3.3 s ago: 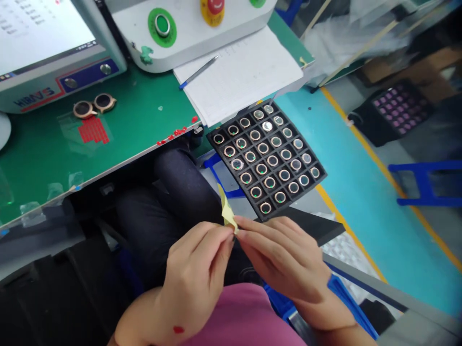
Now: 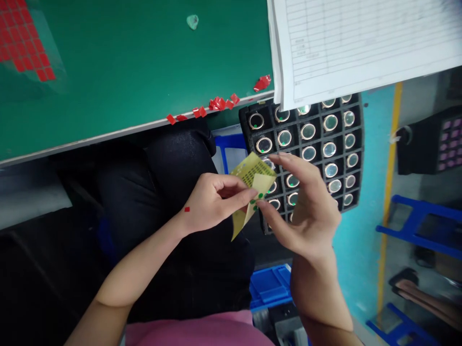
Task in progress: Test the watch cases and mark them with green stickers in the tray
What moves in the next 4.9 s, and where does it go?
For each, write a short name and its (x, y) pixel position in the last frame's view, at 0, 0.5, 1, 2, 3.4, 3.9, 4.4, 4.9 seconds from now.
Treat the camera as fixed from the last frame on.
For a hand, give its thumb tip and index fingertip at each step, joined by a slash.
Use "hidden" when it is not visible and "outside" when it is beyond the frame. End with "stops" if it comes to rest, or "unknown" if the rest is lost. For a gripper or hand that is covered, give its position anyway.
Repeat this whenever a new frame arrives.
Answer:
yellow sheet of green dot stickers: (254, 183) (305, 279) hidden hidden hidden hidden hidden hidden
left hand: (265, 199)/(251, 208) (300, 287)/(311, 293) unknown
right hand: (256, 197)/(271, 164) (314, 272)/(334, 292) unknown

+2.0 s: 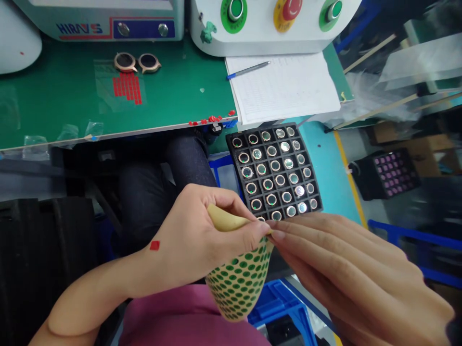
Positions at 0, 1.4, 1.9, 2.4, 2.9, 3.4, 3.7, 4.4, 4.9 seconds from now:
yellow sheet of green dot stickers: (240, 274) (246, 273) (248, 274) (254, 280) (255, 275) stops
right hand: (294, 258)/(265, 243) (287, 259)/(265, 245) (289, 275)/(262, 246) (297, 274)/(261, 250) (279, 254)/(267, 245) (274, 248)/(266, 241) (277, 251)/(266, 243) (273, 246)/(265, 242) (273, 243)/(263, 243)

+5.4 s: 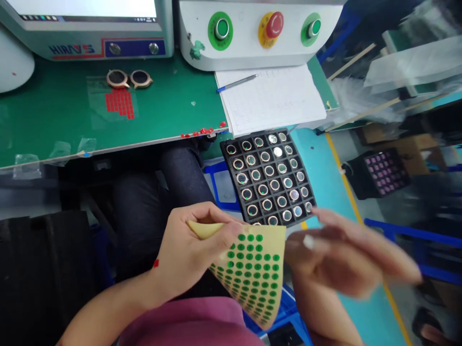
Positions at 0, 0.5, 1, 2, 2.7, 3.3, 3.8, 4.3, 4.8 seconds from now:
yellow sheet of green dot stickers: (250, 269) (218, 211) (214, 210) (220, 213) (234, 248) (241, 243) (246, 243) (249, 245) (246, 238)
left hand: (244, 222)/(239, 231) (219, 182)/(212, 189) (218, 183)/(211, 190) (214, 181)/(208, 189) (235, 227)/(236, 230) (239, 241)/(245, 233) (240, 243)/(253, 243) (242, 244)/(248, 247) (232, 238)/(239, 237)

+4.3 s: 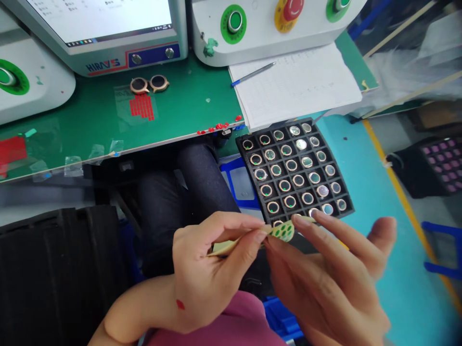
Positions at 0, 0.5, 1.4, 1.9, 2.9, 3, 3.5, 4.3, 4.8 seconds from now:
yellow sheet of green dot stickers: (269, 233) (265, 226) (251, 196) (240, 216) (233, 251) (232, 250) (238, 213) (242, 196) (246, 230)
left hand: (261, 230)/(268, 232) (251, 225)/(258, 223) (250, 176)/(248, 183) (230, 190)/(228, 203) (232, 221)/(230, 236) (230, 218)/(229, 231) (227, 190)/(221, 197) (230, 172)/(221, 180) (229, 203)/(225, 217)
right hand: (264, 244)/(260, 244) (258, 230)/(253, 236) (293, 162)/(291, 166) (263, 201)/(267, 194) (252, 234)/(247, 239) (250, 229)/(252, 236) (317, 194)/(318, 199) (304, 175)/(301, 179) (266, 213)/(265, 210)

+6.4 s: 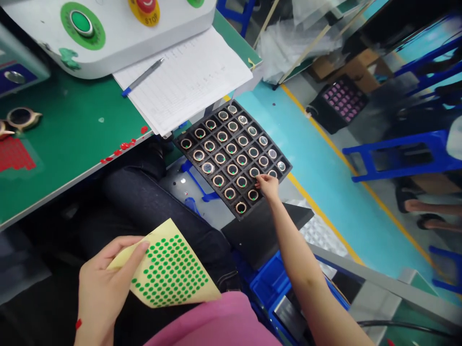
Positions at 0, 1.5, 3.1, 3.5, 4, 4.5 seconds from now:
yellow sheet of green dot stickers: (167, 268) (165, 278) (177, 217) (177, 217) (179, 216) (182, 219)
left hand: (150, 242)/(139, 241) (167, 276)/(168, 273) (163, 192)/(154, 192) (165, 189)/(158, 186) (167, 188)/(160, 187) (169, 192)/(160, 199)
right hand: (255, 172)/(255, 173) (181, 271)/(174, 285) (267, 184)/(267, 181) (258, 173)/(257, 172) (263, 183)/(263, 183) (263, 178)/(265, 180)

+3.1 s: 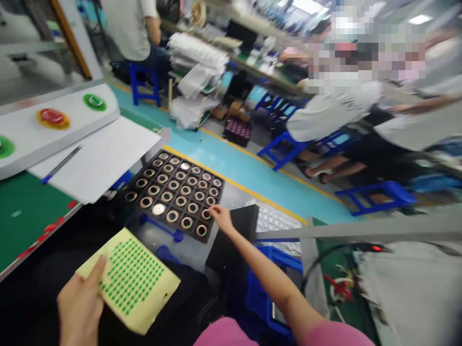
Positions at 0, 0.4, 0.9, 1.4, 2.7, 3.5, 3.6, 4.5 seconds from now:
yellow sheet of green dot stickers: (132, 278) (134, 278) (136, 276) (136, 277) (129, 320) (133, 323) (133, 322) (122, 326)
left hand: (112, 259)/(101, 263) (114, 255)/(108, 256) (116, 253)/(110, 256) (117, 255)/(109, 268) (127, 309)/(116, 342) (124, 306)/(109, 345) (125, 307)/(111, 345) (121, 306)/(108, 343)
right hand: (206, 208)/(207, 206) (205, 201)/(206, 201) (214, 207)/(215, 207) (208, 204)/(210, 205) (151, 301)/(143, 311) (160, 300)/(146, 312) (159, 297)/(148, 311) unknown

